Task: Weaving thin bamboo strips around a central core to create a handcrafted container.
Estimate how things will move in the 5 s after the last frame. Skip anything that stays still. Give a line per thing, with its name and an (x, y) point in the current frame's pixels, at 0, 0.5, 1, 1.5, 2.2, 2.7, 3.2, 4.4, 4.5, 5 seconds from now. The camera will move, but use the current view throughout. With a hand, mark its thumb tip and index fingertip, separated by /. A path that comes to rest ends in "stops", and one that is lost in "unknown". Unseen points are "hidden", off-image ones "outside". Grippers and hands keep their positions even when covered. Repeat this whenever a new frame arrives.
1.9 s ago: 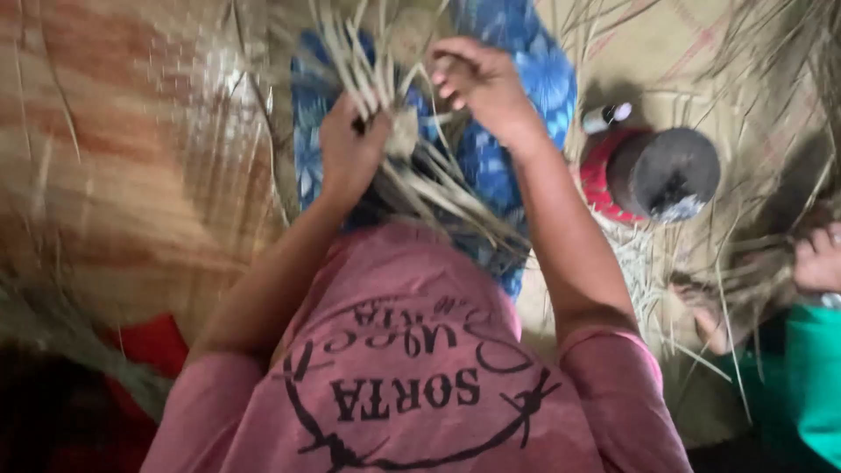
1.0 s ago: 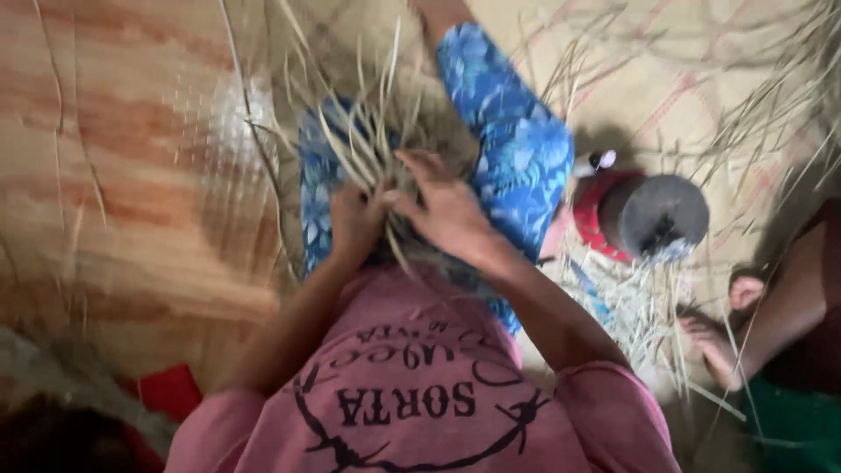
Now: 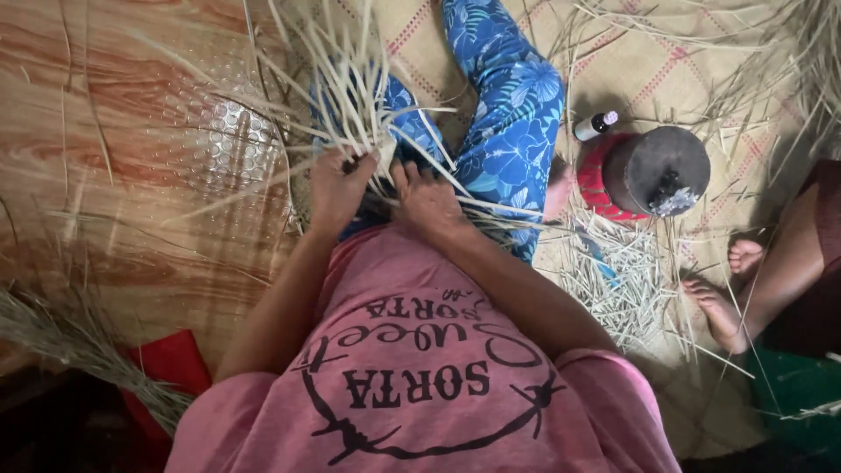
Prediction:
partly woven bamboo piece with long loose strips: (382, 158) (380, 152) (382, 151) (379, 149) (385, 161) (386, 157) (381, 154) (398, 162) (401, 159) (405, 162)
finished woven bamboo container: hidden hidden hidden hidden hidden hidden hidden (677, 323) (677, 323) (654, 326)
left hand: (369, 152)/(371, 169) (366, 151)/(372, 173) (380, 154)/(382, 151) (387, 161)/(385, 168) (385, 166)/(388, 162) (381, 162)/(386, 170) (379, 165)/(381, 156) (383, 155)/(368, 162) (374, 154)/(363, 152) (374, 158)/(378, 152)
right hand: (396, 209)/(400, 163) (385, 219)/(394, 173) (411, 149)/(400, 143) (381, 139)/(367, 131) (374, 163)/(370, 159) (386, 143)/(370, 139) (383, 148)/(373, 146) (417, 186)/(401, 153) (522, 198)/(520, 192) (639, 327)/(672, 334)

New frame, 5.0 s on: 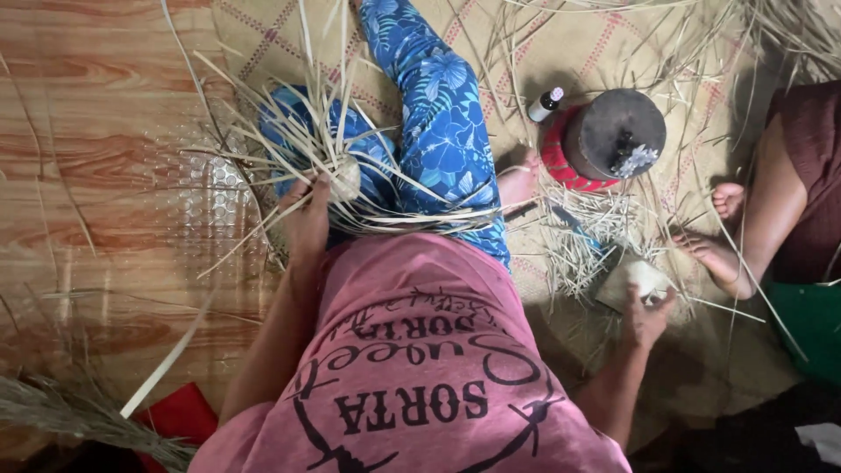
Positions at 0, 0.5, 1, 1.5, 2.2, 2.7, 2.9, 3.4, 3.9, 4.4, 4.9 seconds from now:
partly woven bamboo piece with long loose strips: (343, 177) (333, 170) (333, 162) stops
finished woven bamboo container: (647, 282) (707, 255) (469, 156) (340, 111) (411, 128) (419, 211) (440, 223) (433, 215) (422, 225) (387, 205) (443, 195)
left hand: (324, 181)/(328, 174) (324, 213)/(306, 192) (407, 213)/(414, 148) (369, 109)/(350, 58) (393, 132)/(420, 128) (470, 237)/(456, 165) (478, 268)/(467, 209) (469, 242)/(468, 215) (437, 242)/(461, 128) (424, 173)/(415, 108) (452, 204)/(462, 183)
right hand: (634, 287)/(668, 288) (692, 235)/(750, 251) (531, 120)/(481, 113) (454, 130)/(427, 97) (415, 165)/(465, 80) (481, 224)/(471, 158) (501, 247)/(486, 202) (475, 231)/(474, 210) (463, 237)/(461, 222) (427, 215)/(436, 161) (471, 202)/(467, 184)

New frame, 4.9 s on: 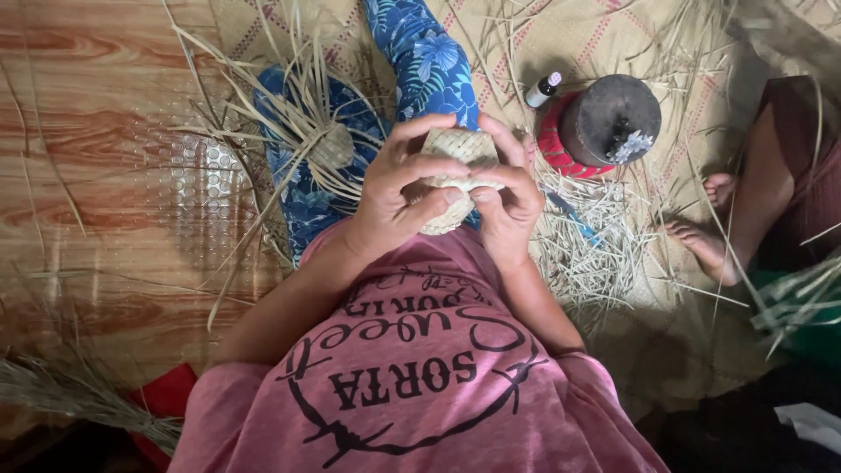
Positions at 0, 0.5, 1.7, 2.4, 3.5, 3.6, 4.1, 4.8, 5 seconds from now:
partly woven bamboo piece with long loose strips: (331, 146) (331, 146) (331, 146) (331, 146) (330, 151) (332, 152) (343, 163) (330, 178) (329, 183)
finished woven bamboo container: (455, 176) (460, 158) (492, 165) (722, 136) (774, 147) (774, 147) hidden hidden hidden
left hand: (455, 192)/(466, 170) (453, 191)/(448, 154) (428, 147)/(451, 137) (254, 186)/(258, 163) (300, 164)/(300, 164) (300, 163)/(299, 164) (316, 184)/(312, 183) (304, 189)/(311, 186) (308, 193)/(314, 191)
right hand: (475, 190)/(470, 172) (448, 196)/(479, 120) (444, 165)/(446, 146) (691, 95)/(741, 97) (454, 111)/(456, 103) (475, 120)/(468, 103) (563, 149)/(557, 147) (358, 185)/(332, 153) (354, 195)/(324, 166)

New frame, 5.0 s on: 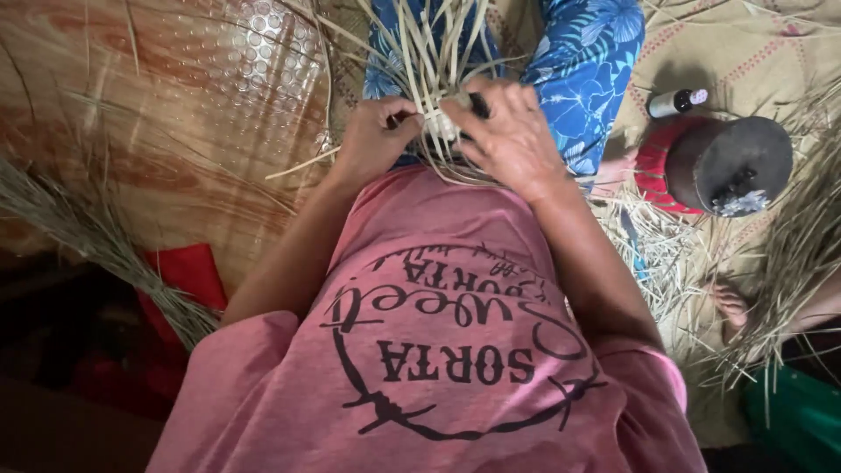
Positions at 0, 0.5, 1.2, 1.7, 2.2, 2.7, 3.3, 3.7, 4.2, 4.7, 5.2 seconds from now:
partly woven bamboo piece with long loose strips: (440, 120) (441, 110) (445, 113) (447, 118) (443, 105) (471, 108) (447, 123) (444, 119) (449, 114) stops
left hand: (419, 124)/(424, 123) (414, 112)/(423, 112) (423, 112)/(433, 110) (421, 112)/(427, 108) (430, 108)/(432, 100) (449, 108)/(450, 104) (426, 118)/(431, 109) (428, 111)/(435, 113) (435, 108)/(439, 101) (438, 111)/(438, 108) (444, 109)/(444, 105)
right hand: (462, 141)/(447, 100) (522, 13)/(509, 35) (439, 99)/(443, 97) (443, 98)/(438, 89) (442, 110)/(442, 97) (443, 81)/(449, 81) (442, 108)/(443, 98) (455, 105)/(443, 108) (448, 90)/(444, 80) (460, 103)/(447, 101) (455, 85)/(455, 82)

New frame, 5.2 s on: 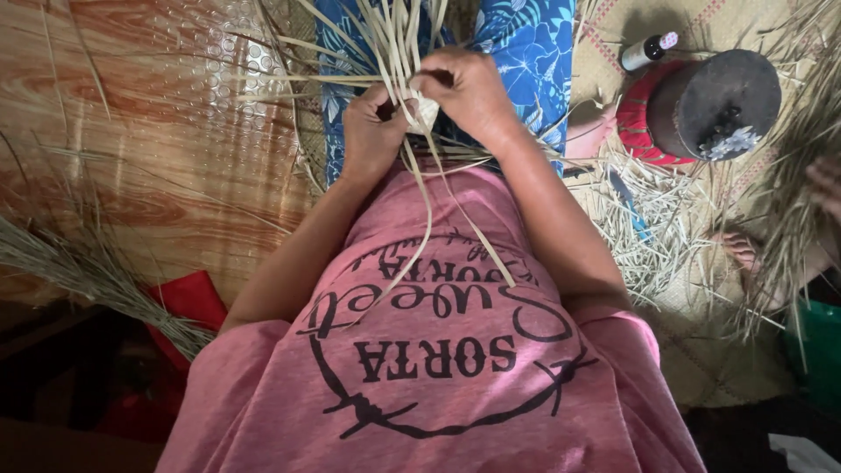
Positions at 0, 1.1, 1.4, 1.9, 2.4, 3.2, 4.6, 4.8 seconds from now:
partly woven bamboo piece with long loose strips: (420, 112) (399, 82) (422, 96) (412, 100) (421, 94) (403, 95) (406, 114) (407, 115)
left hand: (412, 106)/(413, 101) (384, 77)/(384, 61) (415, 101)/(416, 87) (417, 98)/(412, 83) (416, 109)/(409, 83) (346, 102)/(348, 77) (383, 114)/(393, 108) (383, 114)/(390, 109)
right hand: (421, 80)/(420, 77) (578, 176)/(594, 149) (538, 111)/(533, 94) (427, 91)/(411, 71) (406, 107)/(379, 84) (465, 105)/(454, 100) (397, 102)/(397, 88) (395, 99)/(397, 90)

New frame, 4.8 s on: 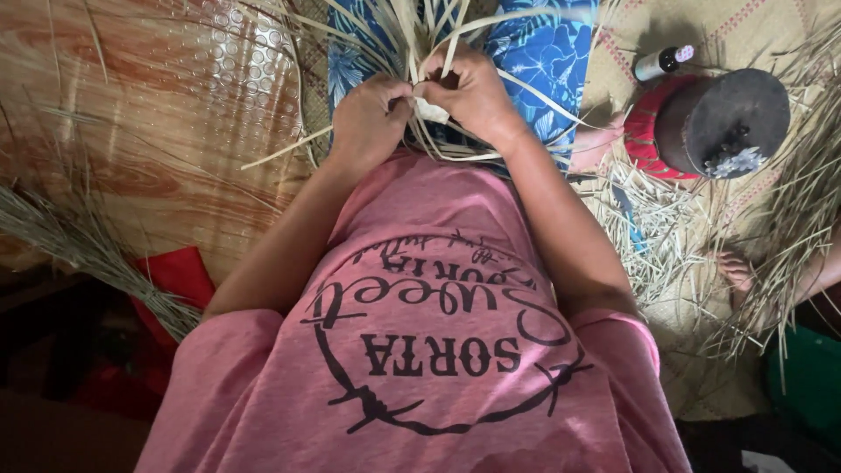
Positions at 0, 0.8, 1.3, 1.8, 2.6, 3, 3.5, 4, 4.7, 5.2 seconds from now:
left hand: (404, 103)/(411, 98) (417, 101)/(425, 95) (427, 106)/(425, 101) (417, 101)/(422, 89) (425, 96)/(428, 87) (421, 87)/(427, 105) (432, 97)/(431, 114) (431, 92)/(435, 92) (437, 91)/(437, 89) (427, 88)/(426, 107)
right hand: (419, 89)/(422, 79) (434, 99)/(425, 89) (430, 83)/(425, 74) (437, 93)/(423, 71) (440, 76)/(430, 60) (448, 89)/(439, 92) (439, 64)/(428, 63) (451, 78)/(450, 71) (449, 82)/(445, 82) (421, 134)/(434, 89)

